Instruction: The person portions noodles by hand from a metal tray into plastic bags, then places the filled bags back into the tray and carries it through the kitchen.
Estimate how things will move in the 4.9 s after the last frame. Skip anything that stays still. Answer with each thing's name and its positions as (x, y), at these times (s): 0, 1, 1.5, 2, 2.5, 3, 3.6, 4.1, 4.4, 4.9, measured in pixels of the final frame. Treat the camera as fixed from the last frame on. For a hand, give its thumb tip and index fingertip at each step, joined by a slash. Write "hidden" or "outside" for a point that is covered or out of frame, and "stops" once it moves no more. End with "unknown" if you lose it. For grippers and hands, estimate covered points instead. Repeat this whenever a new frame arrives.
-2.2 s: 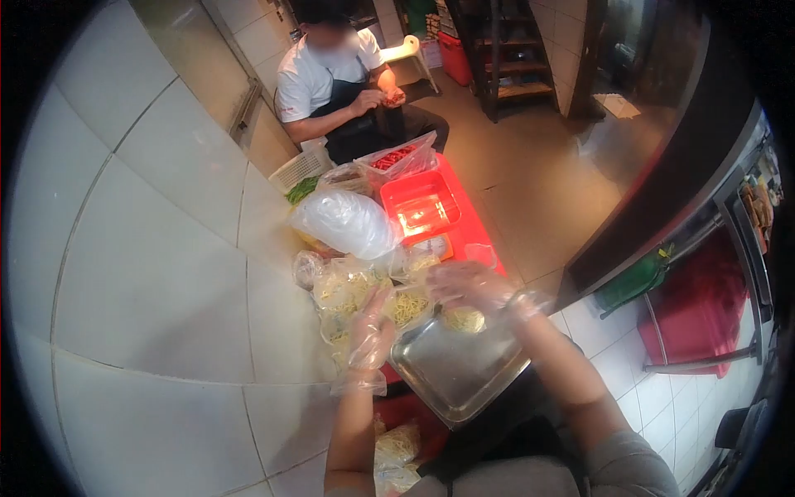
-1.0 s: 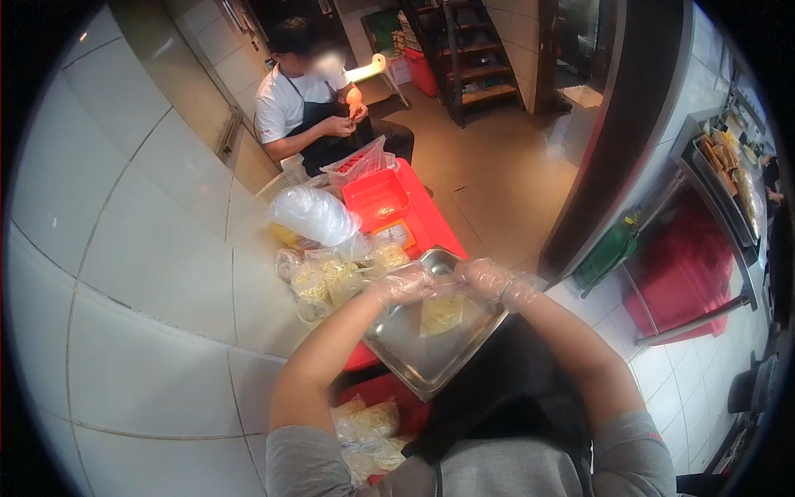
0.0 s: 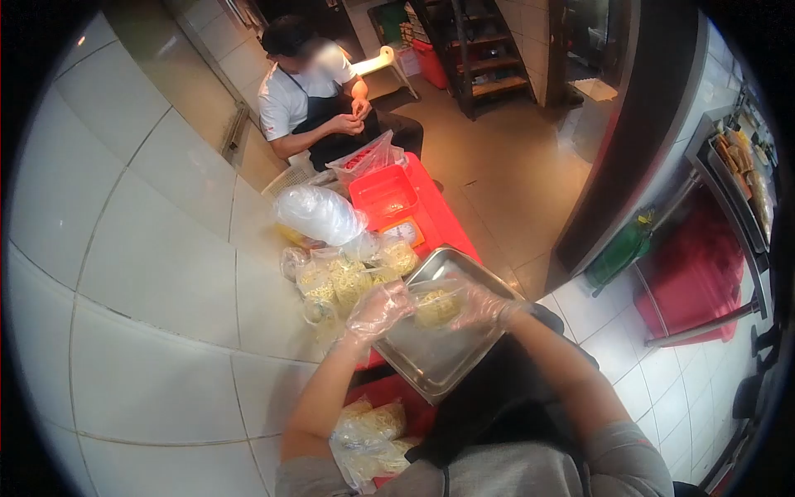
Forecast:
clear bag of yellow noodles: (436, 306) (439, 324) (438, 318) (445, 317) (440, 326) (440, 332) (439, 335) (465, 327) (461, 336) (463, 315)
left hand: (412, 310)/(406, 305) (419, 318)/(423, 325) (423, 312)/(412, 296) (435, 325)/(434, 308) (410, 304)/(439, 300) (415, 300)/(421, 296) (411, 296)/(436, 294) (425, 291)/(448, 293) (419, 311)/(468, 302) (434, 318)/(439, 309)
right hand: (448, 317)/(441, 286) (443, 309)/(453, 316) (439, 309)/(443, 310) (451, 294)/(461, 307) (443, 314)/(432, 306) (438, 346)/(443, 310) (441, 334)/(461, 298) (454, 347)/(457, 299) (456, 330)/(461, 280) (465, 325)/(461, 298)

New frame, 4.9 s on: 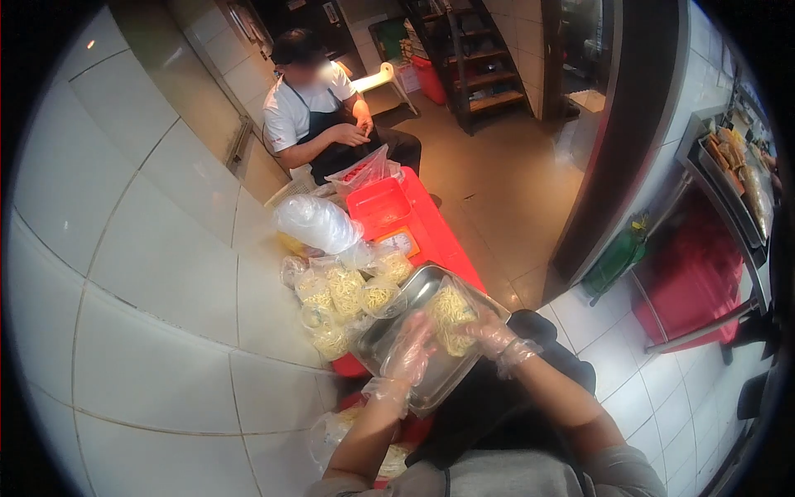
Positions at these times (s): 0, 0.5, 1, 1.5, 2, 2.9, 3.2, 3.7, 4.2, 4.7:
clear bag of yellow noodles: (452, 318) (432, 298) stops
clear bag of yellow noodles: hidden hidden hidden hidden (347, 430) (381, 446) (431, 351) (433, 334) (425, 342) (429, 349)
left hand: (424, 320)/(430, 313) (430, 288)/(424, 292) (450, 304)/(429, 286) (498, 337)/(506, 316) (456, 409)/(451, 410) (370, 428)/(371, 424) (410, 345)/(409, 344) (416, 316)/(412, 310) (402, 329)/(399, 326) (392, 319)/(391, 318)
right hand: (454, 326)/(451, 302) (453, 308)/(461, 290) (455, 364)/(458, 361) (506, 253)/(459, 230) (504, 259)/(463, 241) (419, 451)/(394, 440) (451, 358)/(443, 350) (465, 323)/(454, 321) (458, 333)/(456, 327) (455, 339)/(457, 327)

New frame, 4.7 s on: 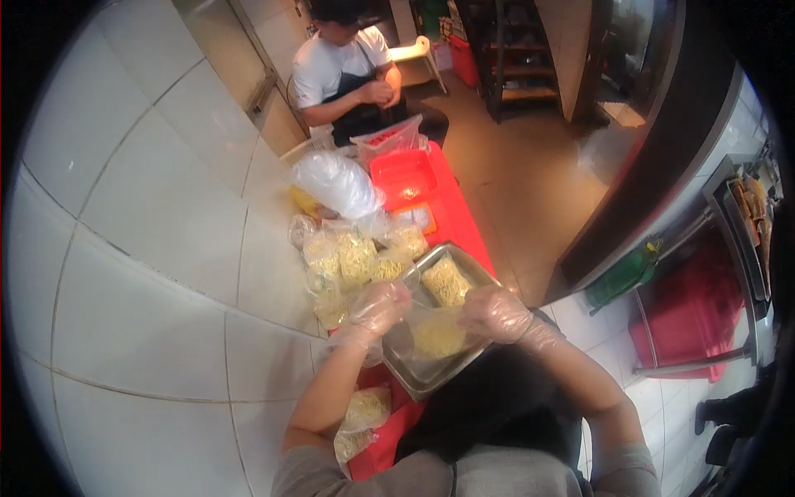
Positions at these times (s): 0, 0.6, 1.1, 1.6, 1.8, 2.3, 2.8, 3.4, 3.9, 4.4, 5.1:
clear bag of yellow noodles: (437, 333) (441, 338) (454, 296) (447, 286) (453, 292) (454, 284) (476, 301) (472, 322) (478, 304) (458, 364) (410, 308)
left hand: (405, 297)/(403, 296) (435, 344)/(423, 305) (440, 284)/(444, 275) (439, 267)/(431, 268) (464, 262)/(445, 243) (446, 263)/(442, 260) (448, 279)/(439, 272) (444, 265)/(457, 262) (445, 261)/(463, 277) (439, 299)/(469, 311) (405, 305)/(380, 308)
right hand: (468, 328)/(472, 315) (445, 324)/(442, 318) (459, 281)/(457, 276) (459, 271)/(461, 276) (460, 276)/(464, 279) (461, 292)/(452, 289) (490, 284)/(481, 264) (470, 333)/(471, 286) (469, 315)/(510, 276) (473, 378)/(452, 358) (493, 293)/(478, 261)

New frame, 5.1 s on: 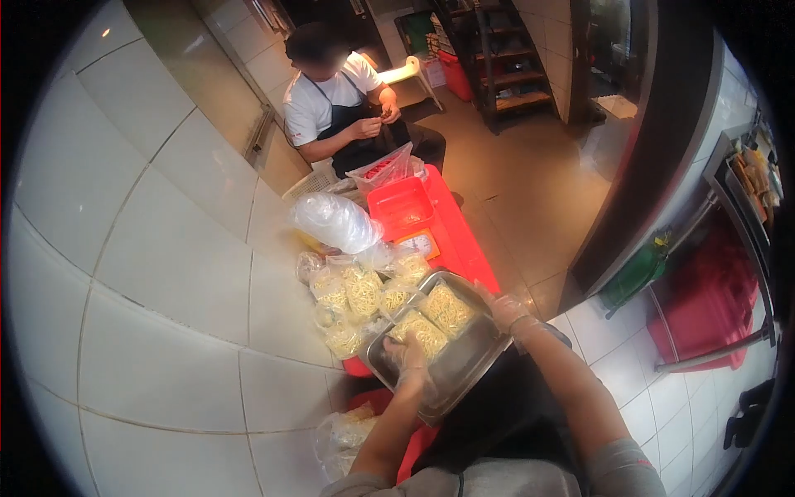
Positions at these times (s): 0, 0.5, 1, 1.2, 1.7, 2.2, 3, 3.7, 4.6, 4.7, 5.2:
clear bag of yellow noodles: (419, 334) (433, 321) (428, 326) stops
clear bag of yellow noodles: (358, 422) (358, 422) (358, 422) (370, 440) (372, 433) (454, 354) (459, 350) (445, 337) (450, 312) (450, 310) (426, 310)
left hand: (412, 332)/(389, 336) (451, 322)/(425, 310) (355, 425)/(341, 412) (360, 428)/(351, 416) (365, 415)/(369, 410) (407, 335)/(417, 342) (437, 351)/(410, 317) (436, 322)/(439, 316) (451, 320)/(451, 296) (449, 317)/(447, 294) (435, 321)/(427, 304)
right hand: (498, 313)/(480, 283) (510, 304)/(497, 273) (517, 312)/(514, 276) (499, 328)/(495, 301) (443, 427)/(427, 410) (475, 335)/(473, 333) (467, 344)/(465, 338) (457, 320)/(461, 318) (457, 304)/(466, 306) (455, 291)/(465, 301) (436, 323)/(438, 301)

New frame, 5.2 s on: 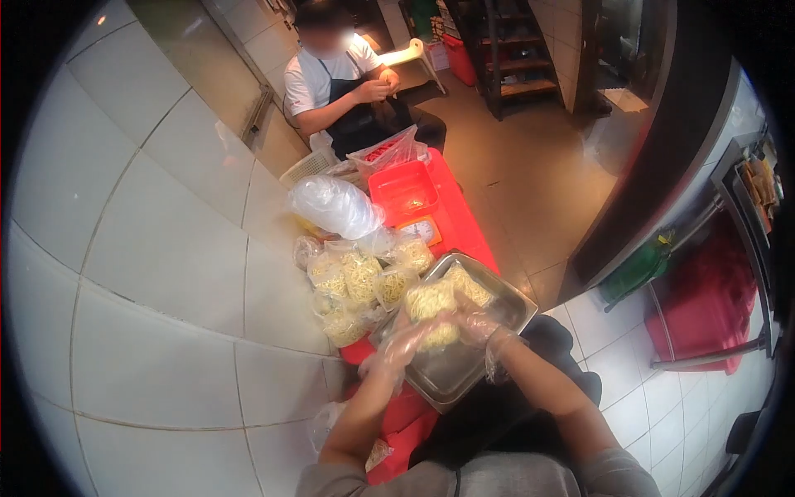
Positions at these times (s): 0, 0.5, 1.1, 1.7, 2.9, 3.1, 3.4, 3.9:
clear bag of yellow noodles: (430, 302) (409, 342) (404, 337) stops
clear bag of yellow noodles: hidden hidden (352, 415) (355, 419) (478, 334) (477, 329) (476, 331) (454, 311)
left hand: (438, 313)/(430, 294) (399, 358)/(385, 355) (352, 363)/(346, 360) (343, 403)/(341, 401) (446, 330)/(439, 346) (454, 331)/(442, 325) (466, 329)/(464, 304) (431, 295)/(435, 299)
right hand: (439, 315)/(441, 291) (414, 346)/(415, 324) (445, 331)/(438, 322) (467, 334)/(460, 331) (496, 331)/(501, 287) (482, 345)/(483, 312) (483, 320)/(483, 316) (466, 298)/(465, 301)

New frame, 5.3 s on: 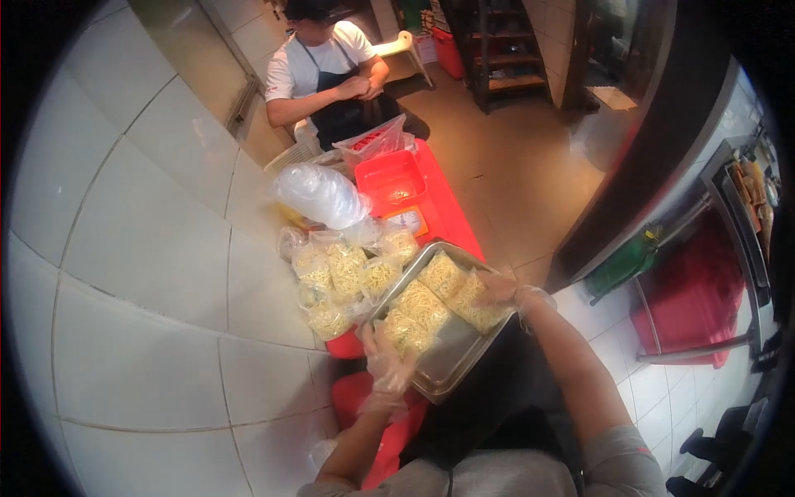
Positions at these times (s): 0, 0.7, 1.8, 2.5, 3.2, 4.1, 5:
clear bag of yellow noodles: hidden (334, 456) (448, 418) (432, 367) (410, 322) (432, 274) (432, 314)
left hand: (410, 346)/(379, 322) (320, 439)/(312, 429) (408, 361)/(408, 357) (415, 341)/(410, 340) (421, 291)/(425, 282) (447, 305)/(448, 281) (448, 331)/(449, 320)
right hand: (474, 305)/(471, 272) (459, 319)/(460, 283) (446, 334)/(445, 326) (464, 362)/(456, 295) (439, 291)/(433, 281) (445, 277)/(451, 278) (448, 328)/(442, 302)

